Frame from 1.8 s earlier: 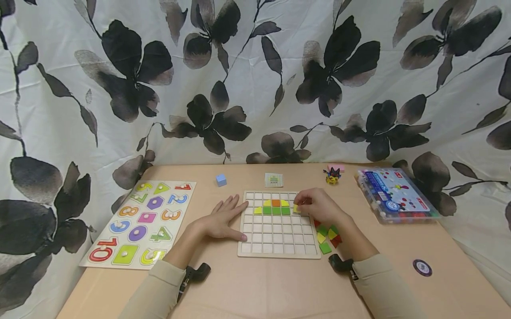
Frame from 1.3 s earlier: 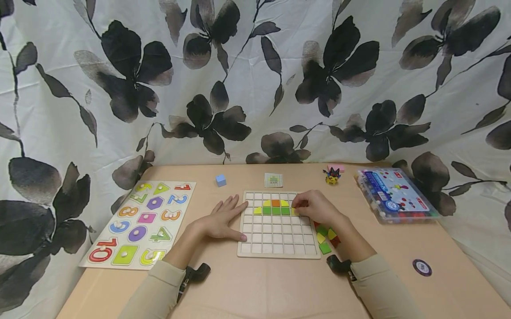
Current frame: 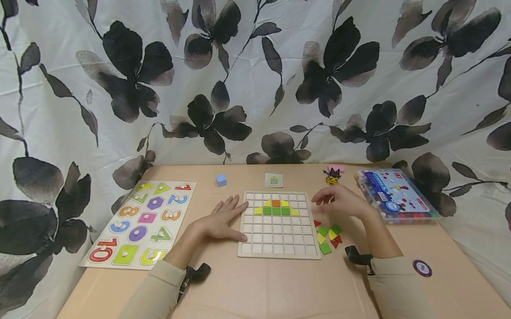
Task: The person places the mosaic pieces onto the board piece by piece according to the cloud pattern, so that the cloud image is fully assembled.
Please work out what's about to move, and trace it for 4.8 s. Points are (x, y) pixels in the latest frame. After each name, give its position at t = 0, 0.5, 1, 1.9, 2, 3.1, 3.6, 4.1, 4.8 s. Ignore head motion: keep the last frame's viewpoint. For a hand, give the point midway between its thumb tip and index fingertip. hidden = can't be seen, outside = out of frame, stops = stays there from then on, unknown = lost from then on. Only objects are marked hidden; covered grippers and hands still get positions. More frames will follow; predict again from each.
yellow quarter-circle mosaic piece: (332, 234) (332, 234) (330, 233) (325, 222) (325, 221) (295, 202) (269, 204) (259, 213) (258, 218)
right hand: (315, 206) (328, 229) (330, 233) (325, 224) (325, 223) (293, 204) (270, 205) (258, 216) (257, 224)

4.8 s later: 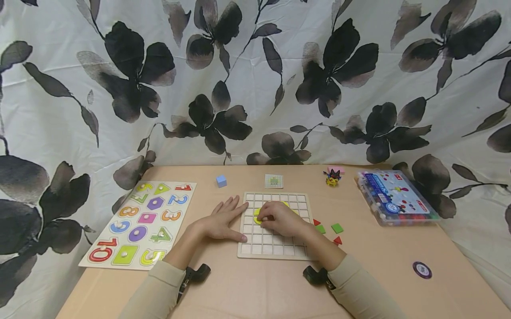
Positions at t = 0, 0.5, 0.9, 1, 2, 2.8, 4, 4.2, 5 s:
green square mosaic piece: (337, 229) (337, 229) (337, 229) (337, 229) (337, 229) (336, 227) (328, 214) (325, 209) (297, 201)
right hand: (256, 225) (256, 223) (262, 214) (267, 211) (317, 201) (334, 229) (327, 213) (326, 210) (298, 202)

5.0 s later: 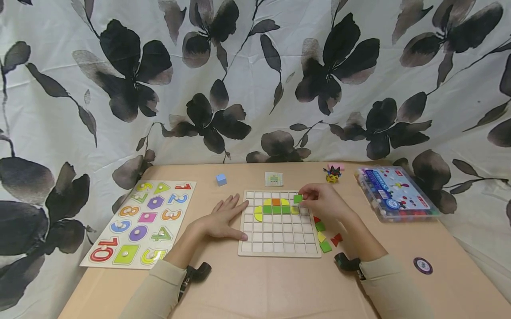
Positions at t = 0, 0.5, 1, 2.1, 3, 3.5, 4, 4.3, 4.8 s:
green square mosaic piece: (298, 199) (277, 205) (268, 210) (267, 217) stops
right hand: (298, 200) (277, 207) (268, 215) (268, 216) (305, 212) (325, 245) (326, 250) stops

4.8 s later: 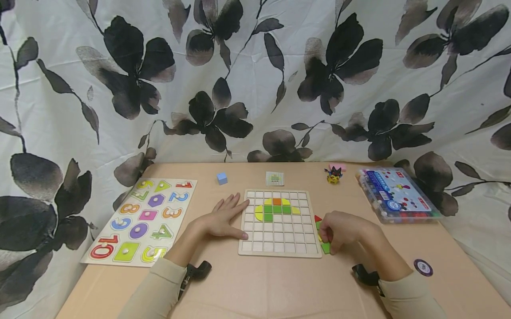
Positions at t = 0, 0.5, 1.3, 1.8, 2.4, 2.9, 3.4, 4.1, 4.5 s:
green square mosaic piece: (326, 248) (326, 248) (303, 212) (287, 207) (279, 210) (278, 215) stops
right hand: (328, 251) (327, 247) (301, 211) (288, 208) (279, 211) (278, 219) (278, 219) (294, 203) (309, 199)

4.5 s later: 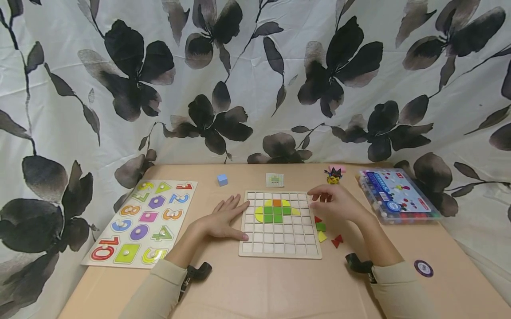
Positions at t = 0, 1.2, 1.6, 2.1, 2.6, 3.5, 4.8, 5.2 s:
green square mosaic piece: (321, 227) (320, 226) (322, 226) (326, 225) (318, 211) (296, 207) (287, 218) (287, 219)
right hand: (309, 201) (319, 228) (322, 228) (324, 226) (318, 209) (296, 207) (288, 221) (289, 218)

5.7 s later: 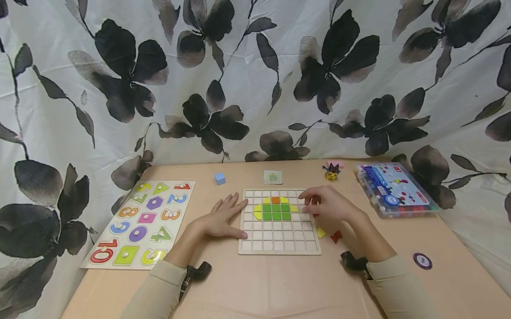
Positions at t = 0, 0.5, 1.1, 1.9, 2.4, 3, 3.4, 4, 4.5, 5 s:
yellow quarter-circle mosaic piece: (321, 233) (321, 233) (320, 233) (322, 228) (324, 225) (304, 210) (295, 214) stops
right hand: (300, 205) (314, 218) (318, 234) (321, 233) (322, 229) (302, 208) (294, 214) (294, 217) (293, 218) (303, 203)

